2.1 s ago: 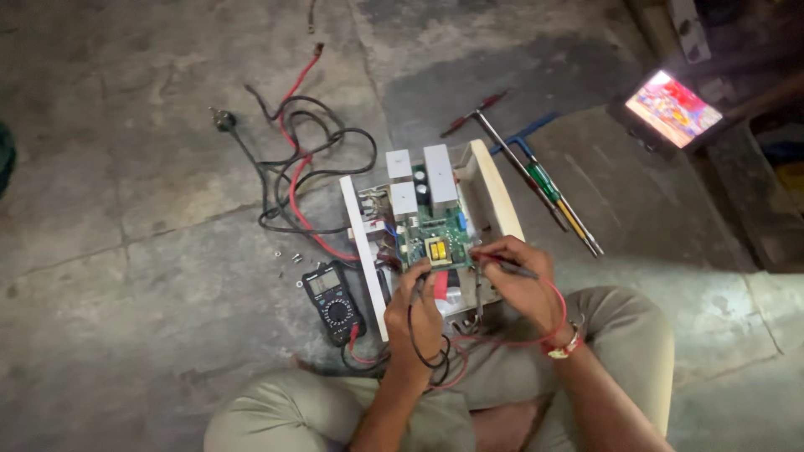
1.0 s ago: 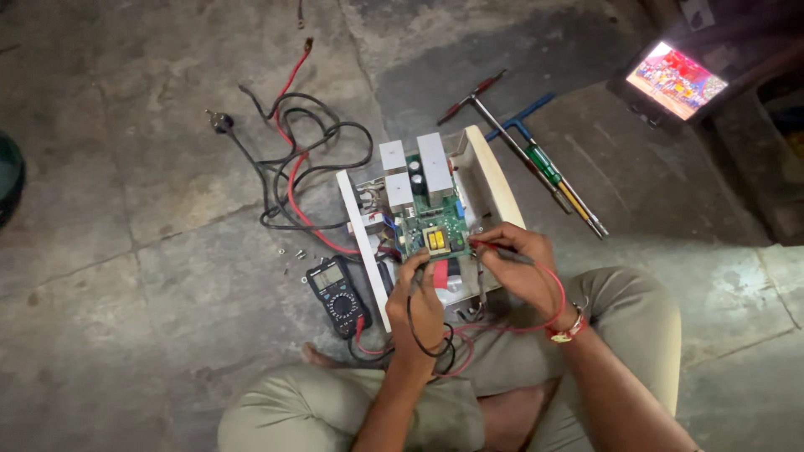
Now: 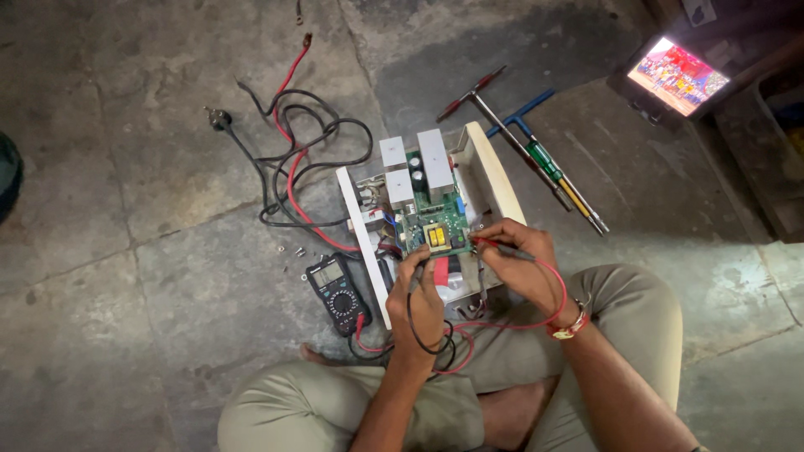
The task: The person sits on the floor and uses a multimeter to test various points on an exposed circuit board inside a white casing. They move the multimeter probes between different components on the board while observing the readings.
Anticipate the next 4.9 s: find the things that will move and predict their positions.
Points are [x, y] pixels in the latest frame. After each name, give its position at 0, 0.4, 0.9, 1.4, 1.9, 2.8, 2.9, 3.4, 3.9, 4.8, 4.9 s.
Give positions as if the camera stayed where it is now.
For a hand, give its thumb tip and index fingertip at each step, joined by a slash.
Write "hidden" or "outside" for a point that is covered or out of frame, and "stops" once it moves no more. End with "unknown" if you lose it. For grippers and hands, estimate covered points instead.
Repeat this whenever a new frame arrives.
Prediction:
red multimeter probe: [505, 249] [505, 248] [505, 249] [507, 250] [491, 267] [483, 271] [472, 277] [454, 289] stops
black multimeter probe: [418, 274] [417, 275] [417, 277] [412, 278] [404, 287] [401, 289] [406, 286] stops
left hand: [430, 263]/[421, 253] [430, 263]/[420, 253] [430, 263]/[421, 253] [424, 263]/[417, 254] [418, 272]/[410, 261] [412, 280]/[403, 270] [416, 280]/[407, 271] stops
right hand: [482, 245]/[479, 236] [482, 245]/[479, 236] [482, 246]/[478, 236] [483, 247]/[479, 235] [467, 263]/[464, 246] [465, 270]/[462, 253] [456, 278]/[455, 260] [441, 285]/[440, 272] stops

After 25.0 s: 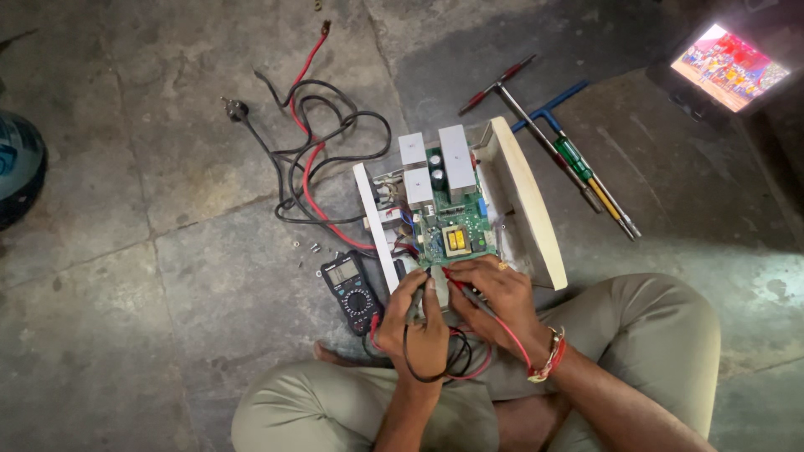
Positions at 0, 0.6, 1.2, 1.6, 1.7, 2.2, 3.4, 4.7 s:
red multimeter probe: [469, 294] [467, 292] [467, 293] [466, 291] [467, 291] [469, 292] [468, 292] [472, 274]
black multimeter probe: [417, 298] [434, 291] stops
right hand: [454, 289]/[452, 275] [451, 288]/[452, 275] [453, 288]/[452, 276] [452, 289]/[453, 275] [453, 288]/[454, 274] [454, 288]/[454, 274] [454, 289]/[453, 275] [453, 268]/[455, 259]

